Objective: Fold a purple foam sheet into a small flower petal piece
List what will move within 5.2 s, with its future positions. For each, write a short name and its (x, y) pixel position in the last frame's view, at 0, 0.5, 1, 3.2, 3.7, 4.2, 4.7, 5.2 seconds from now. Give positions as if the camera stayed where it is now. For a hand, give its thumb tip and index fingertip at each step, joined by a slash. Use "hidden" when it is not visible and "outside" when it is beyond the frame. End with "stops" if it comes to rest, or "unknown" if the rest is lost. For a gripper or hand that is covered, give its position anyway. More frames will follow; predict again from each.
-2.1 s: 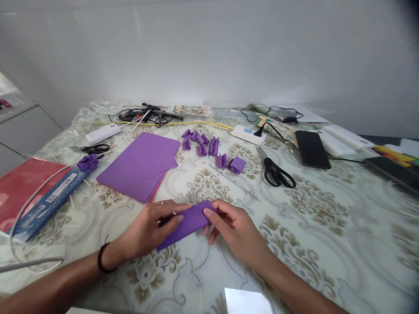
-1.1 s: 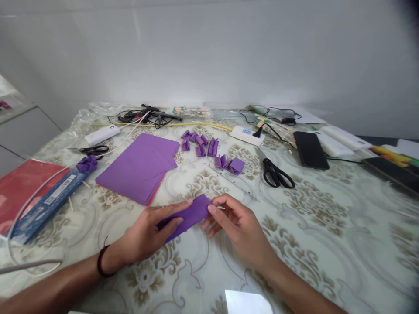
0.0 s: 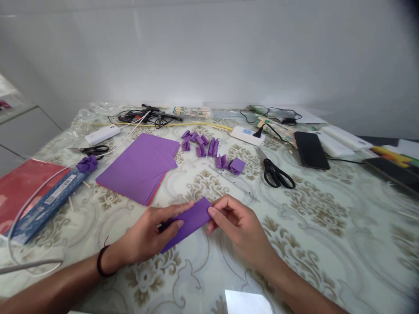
folded purple sheet strip: (186, 222) (188, 225) (188, 226) (190, 232) stops
right hand: (208, 206)/(214, 219) (207, 207)/(209, 213) (207, 208)/(202, 206) (204, 214)/(202, 220) (204, 215)/(200, 221) (202, 217)/(198, 221) stops

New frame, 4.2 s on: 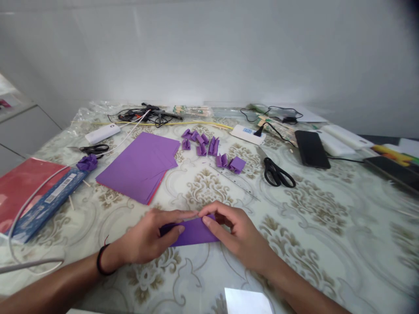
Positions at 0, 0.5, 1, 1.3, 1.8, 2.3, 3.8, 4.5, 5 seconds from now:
left hand: (184, 228)/(199, 213) (184, 228)/(199, 217) (183, 226)/(199, 218) (184, 225)/(199, 217) (184, 228)/(200, 218) (185, 230)/(202, 216) (184, 219)/(198, 208) stops
right hand: (203, 216)/(198, 220) (203, 216)/(197, 221) (202, 217)/(196, 222) (201, 217)/(196, 221) (202, 217)/(196, 220) (202, 216)/(197, 214) (205, 213)/(206, 210) (204, 213)/(206, 216) (204, 213)/(204, 212)

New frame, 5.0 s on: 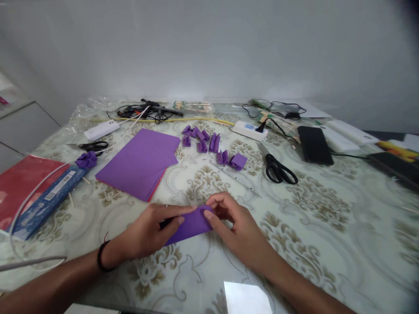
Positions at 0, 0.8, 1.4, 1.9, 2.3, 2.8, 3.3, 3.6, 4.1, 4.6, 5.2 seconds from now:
right hand: (205, 210)/(205, 209) (205, 211)/(209, 212) (205, 211)/(208, 213) (206, 209)/(209, 206) (205, 210)/(208, 220) (204, 212)/(204, 219) (203, 214)/(203, 218) (204, 213)/(206, 218) (204, 211)/(210, 224) (204, 211)/(211, 226) (203, 212)/(208, 223)

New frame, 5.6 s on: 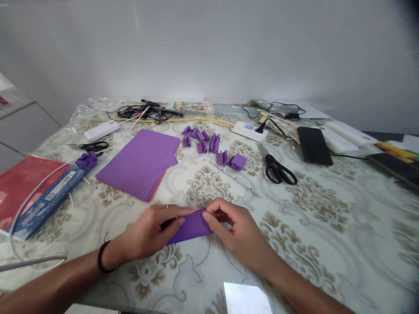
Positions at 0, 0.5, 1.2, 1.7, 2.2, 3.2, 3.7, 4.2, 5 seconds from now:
right hand: (204, 213)/(210, 224) (203, 214)/(205, 217) (201, 216)/(205, 226) (202, 215)/(208, 228) (201, 216)/(206, 227) (202, 216)/(206, 227) (202, 218)/(207, 229) (201, 219)/(205, 230) (212, 207)/(215, 222)

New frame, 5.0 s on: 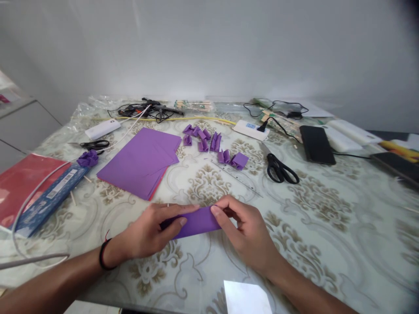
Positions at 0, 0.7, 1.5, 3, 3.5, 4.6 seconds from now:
folded purple sheet strip: (192, 222) (193, 223) (193, 223) (196, 211) (199, 206) (198, 206)
left hand: (186, 220)/(203, 208) (187, 221)/(201, 208) (187, 218)/(200, 208) (180, 206)/(185, 200) (178, 202)/(182, 193) (182, 210)/(182, 194)
right hand: (213, 206)/(216, 221) (214, 205)/(215, 217) (207, 211)/(195, 208) (216, 200)/(208, 199) (220, 196)/(213, 195) (220, 196)/(212, 196)

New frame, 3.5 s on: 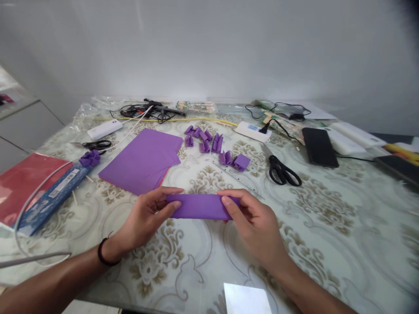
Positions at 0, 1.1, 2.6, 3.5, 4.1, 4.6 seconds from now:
folded purple sheet strip: (201, 207) (200, 207) (195, 222) (196, 216) stops
left hand: (179, 202)/(184, 194) (183, 211)/(184, 194) (188, 219)/(195, 209) (186, 215)/(191, 203) (183, 209)/(187, 201) (183, 209)/(188, 201)
right hand: (222, 197)/(214, 196) (222, 197)/(214, 197) (210, 213)/(201, 211) (212, 206)/(204, 205) stops

